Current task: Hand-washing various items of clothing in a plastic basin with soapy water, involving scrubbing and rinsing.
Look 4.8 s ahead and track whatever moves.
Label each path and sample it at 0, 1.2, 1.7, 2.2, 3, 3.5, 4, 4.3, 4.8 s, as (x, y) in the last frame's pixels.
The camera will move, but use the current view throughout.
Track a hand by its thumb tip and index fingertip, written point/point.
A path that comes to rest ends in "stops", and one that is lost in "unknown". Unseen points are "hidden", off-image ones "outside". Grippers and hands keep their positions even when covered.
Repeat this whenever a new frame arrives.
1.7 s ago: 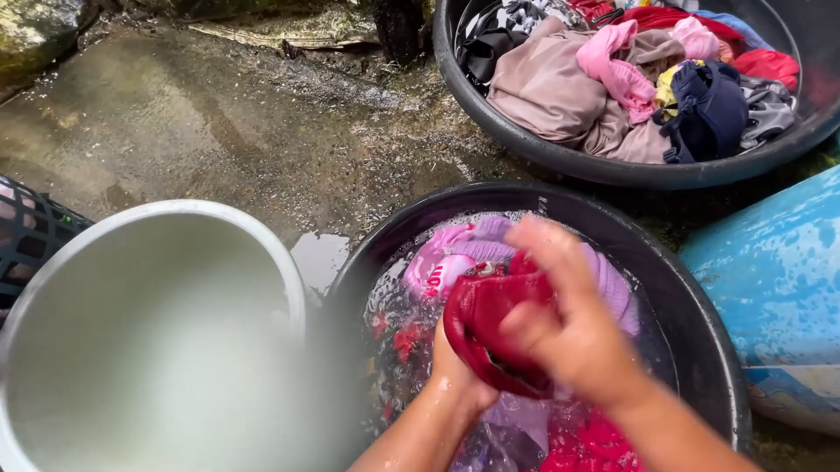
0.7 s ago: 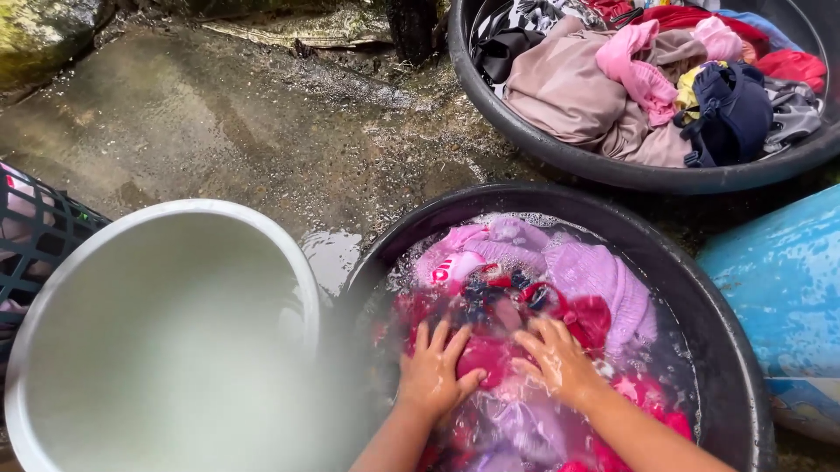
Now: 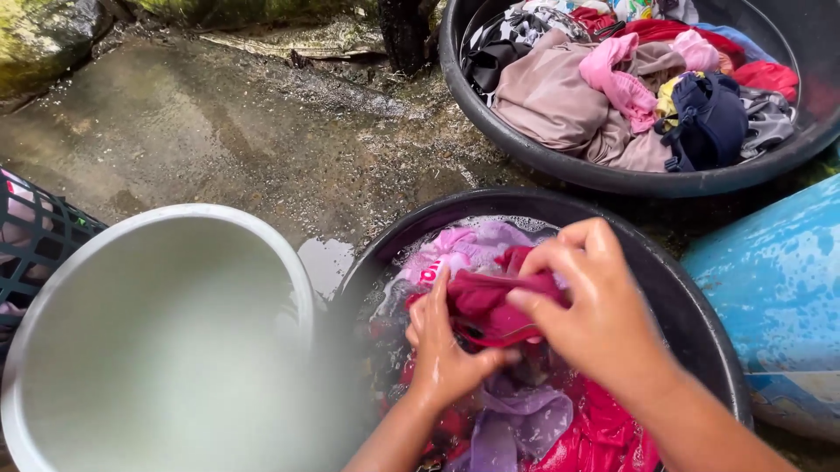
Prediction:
maroon padded bra: (501, 307) (485, 380) (533, 219) (575, 250) (536, 292) (687, 92) (694, 86) stops
red and navy patterned garment: (486, 289) (486, 289) hidden hidden hidden (486, 301) (484, 291) (485, 230) (461, 301)
left hand: (511, 355)/(453, 271) (459, 399)/(444, 348) (537, 325)/(534, 288) (508, 328)/(490, 256) (515, 278)/(501, 290) (469, 340)/(471, 328) (475, 276)/(487, 268) (428, 194)/(391, 150) (463, 263)/(471, 269)
right hand: (514, 299)/(531, 285) (499, 362)/(514, 355) (640, 176)/(587, 165) (604, 210)/(616, 198) (530, 252)/(538, 262) (712, 115)/(758, 110) (542, 281)/(535, 274) (556, 205)/(522, 204) (445, 327)/(460, 327)

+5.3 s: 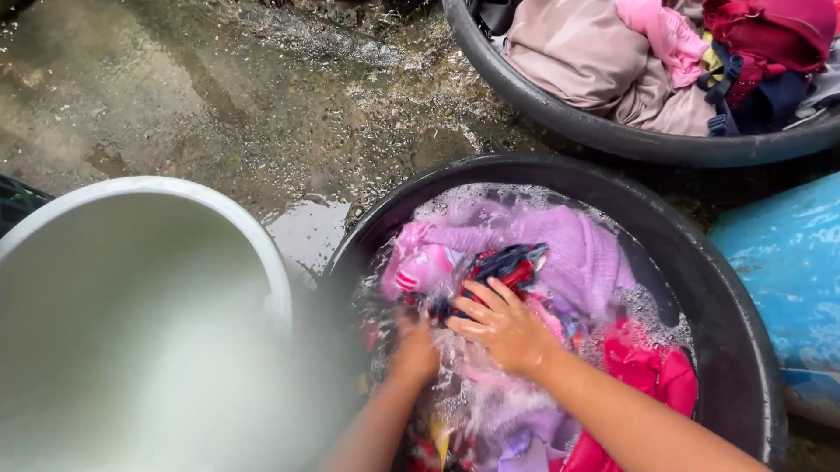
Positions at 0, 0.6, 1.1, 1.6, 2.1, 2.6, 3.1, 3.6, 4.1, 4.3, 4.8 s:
red and navy patterned garment: (488, 278) (490, 265) (518, 257) (520, 283) (699, 82) outside stops
pink and white cartoon shirt: (420, 262) (420, 262) (420, 262) (420, 262) (420, 262) (442, 304) (444, 308) (498, 296) (490, 297) (475, 301) (486, 316)
left hand: (442, 342)/(432, 310) (506, 315)/(460, 254) (509, 295)/(473, 259) (492, 254)/(488, 270) (460, 237)/(447, 205) (405, 277)/(416, 286) (416, 292)/(414, 275) (487, 276)/(495, 290) (404, 287)/(370, 258) (472, 345)/(458, 305) (471, 306)/(487, 325)
right hand: (460, 341)/(451, 324) (496, 258)/(507, 219) (607, 199)/(558, 194) (502, 227)/(514, 242) outside (517, 271)/(507, 265) (450, 311)/(486, 340) (486, 257)/(501, 249) (535, 241)/(568, 229) (511, 305)/(500, 301) (499, 324)/(491, 307)

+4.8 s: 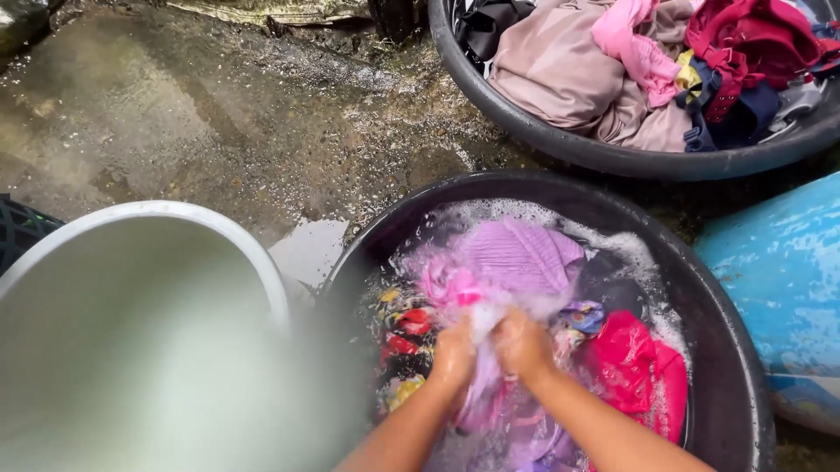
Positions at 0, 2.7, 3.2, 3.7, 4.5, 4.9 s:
pink and white cartoon shirt: (479, 328) (457, 143) (242, 211) (77, 264) (187, 351) (187, 351)
black, red and yellow floral garment: (404, 347) (404, 347) (404, 347) (404, 347) (467, 380) (491, 315)
left hand: (467, 318)/(483, 337) (340, 53)/(304, 69) unknown
right hand: (495, 335)/(487, 319) outside (552, 225)/(539, 212) (432, 382)/(407, 353) (469, 326)/(470, 333) (529, 260)/(535, 268)

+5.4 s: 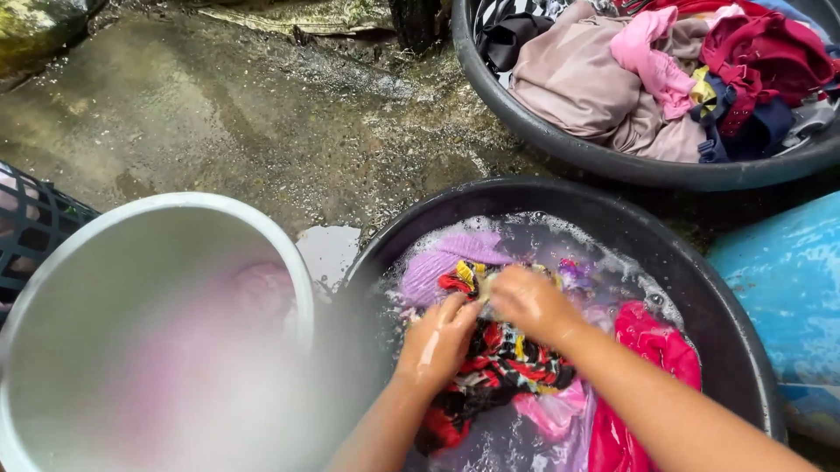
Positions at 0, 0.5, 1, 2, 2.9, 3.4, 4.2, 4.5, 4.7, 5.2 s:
black, red and yellow floral garment: (488, 361) (484, 385) (508, 328) (488, 349) (514, 252) (506, 272) (515, 282) (523, 302) (548, 327) (736, 53)
pink cartoon-print underwear: (554, 409) (554, 409) (554, 409) (554, 409) (554, 409) (554, 409) (554, 409) (554, 409) (554, 409) (553, 391)
left hand: (469, 328)/(474, 313) (427, 352)/(445, 318) (342, 327)/(346, 306) (471, 329)/(468, 305) (444, 277)/(441, 250) (452, 204)/(474, 250) (503, 286)/(499, 271) (538, 359)/(551, 345) (531, 351)/(540, 317) (503, 382)/(495, 362)
right hand: (508, 303)/(493, 295) (557, 437)/(515, 377) (763, 344)/(674, 291) (558, 310)/(511, 333) (593, 193)/(594, 148) (475, 303)/(501, 274) (557, 228)/(552, 241) (490, 256)/(495, 276) (536, 269)/(534, 274) (608, 249)/(604, 249)

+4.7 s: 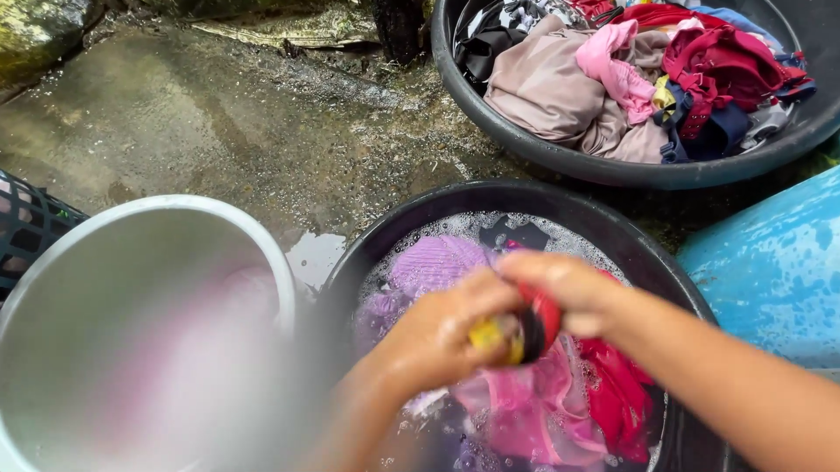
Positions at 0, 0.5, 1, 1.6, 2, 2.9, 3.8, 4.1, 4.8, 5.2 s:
black, red and yellow floral garment: (521, 325) (681, 64) stops
pink cartoon-print underwear: (532, 404) (532, 390) (480, 342) (486, 338) (486, 322) (440, 277) (442, 327) (453, 342) (483, 280) (463, 306)
left hand: (497, 344)/(506, 312) (482, 381)/(476, 362) (411, 327)/(408, 313) (434, 311)/(450, 309) (419, 297)/(427, 302) (429, 304)/(426, 281) (437, 392)/(440, 347) (428, 413)/(439, 343) (491, 315)/(475, 274) (406, 314)/(425, 280)
right hand: (507, 270)/(506, 274) (575, 250)/(572, 250) (536, 299)/(545, 291) (520, 268)/(511, 293) (544, 245)/(534, 276) (487, 308)/(496, 284) (450, 369)/(420, 328) (455, 344)/(467, 332) (539, 258)/(507, 247) (436, 305)/(456, 284)

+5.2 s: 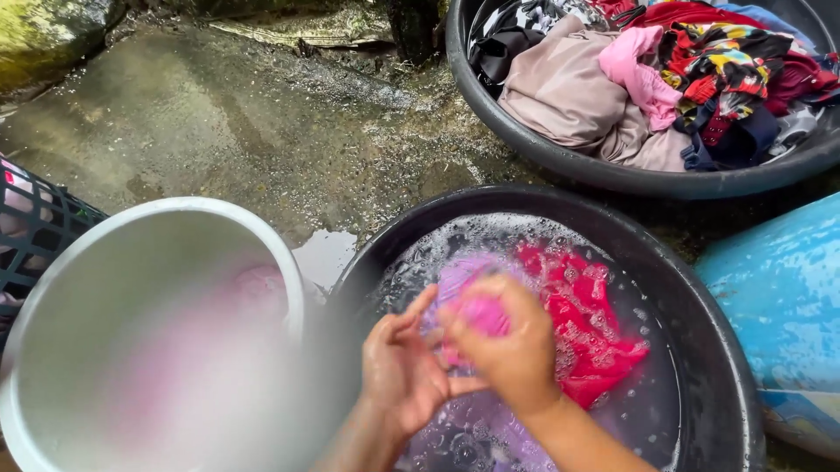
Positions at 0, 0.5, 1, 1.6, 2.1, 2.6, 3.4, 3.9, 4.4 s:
pink cartoon-print underwear: (478, 317) (479, 295) (695, 101) stops
small purple sock: hidden hidden (494, 456) (437, 410) (479, 395) (491, 382) (482, 379) (508, 430) (486, 386)
left hand: (418, 321)/(438, 286) (467, 284)/(460, 307) (399, 303)/(394, 287) (435, 417)/(452, 393) (468, 380)/(467, 376) (480, 333)/(478, 348) (474, 343)/(481, 363) (505, 372)/(516, 379) (476, 342)/(494, 350)
right hand: (449, 314)/(470, 293) (488, 284)/(489, 281) (783, 69)/(745, 91) (458, 382)/(448, 368) (510, 381)/(495, 338) (488, 351)/(476, 338) (487, 353)/(482, 362) (494, 379)/(495, 383) (488, 342)/(484, 345)

